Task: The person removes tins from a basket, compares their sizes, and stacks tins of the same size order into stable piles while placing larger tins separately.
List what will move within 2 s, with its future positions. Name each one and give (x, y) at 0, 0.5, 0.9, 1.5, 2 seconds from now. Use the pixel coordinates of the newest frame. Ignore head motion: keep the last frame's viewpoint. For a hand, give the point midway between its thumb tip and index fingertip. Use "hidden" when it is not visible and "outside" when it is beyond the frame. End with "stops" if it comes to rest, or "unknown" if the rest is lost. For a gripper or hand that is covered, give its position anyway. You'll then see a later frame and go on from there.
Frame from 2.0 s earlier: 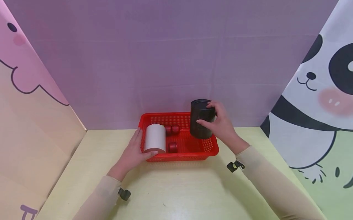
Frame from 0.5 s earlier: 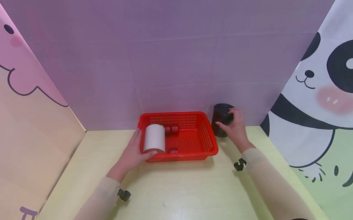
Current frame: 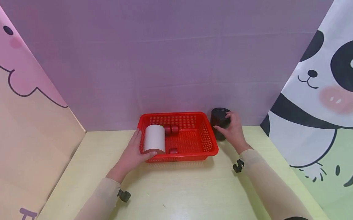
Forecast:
right hand: (225, 122) (225, 124) (226, 124) (224, 120) (205, 125)

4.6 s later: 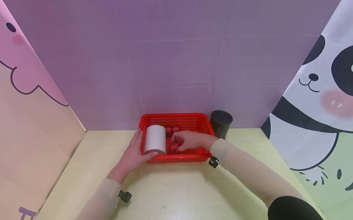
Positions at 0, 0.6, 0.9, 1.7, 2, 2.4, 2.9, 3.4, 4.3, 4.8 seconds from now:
small red tin: (174, 147) (186, 134) (193, 129) (217, 127) (223, 129) (225, 133) (225, 138) (224, 142) (223, 144) (223, 144)
right hand: (182, 147) (191, 132) (198, 128) (219, 126) (226, 127) (228, 131) (228, 136) (228, 140) (227, 142) (230, 137)

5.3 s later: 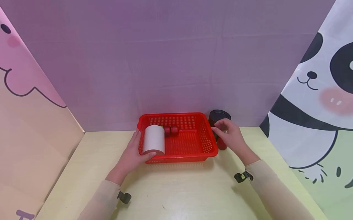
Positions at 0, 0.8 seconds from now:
right hand: (219, 127) (187, 119)

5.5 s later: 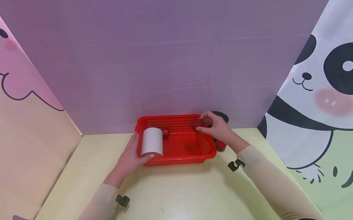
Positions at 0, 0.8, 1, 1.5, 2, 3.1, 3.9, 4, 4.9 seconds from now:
small red tin: (197, 124) (214, 129) (217, 130) (223, 133) (223, 136) (222, 140) (223, 140) (222, 140) hidden
right hand: (204, 124) (221, 130) (224, 131) (229, 134) (228, 136) (228, 140) (228, 140) (228, 140) (207, 129)

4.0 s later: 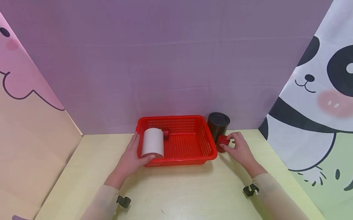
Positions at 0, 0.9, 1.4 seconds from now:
right hand: (229, 141) (208, 130) (188, 127)

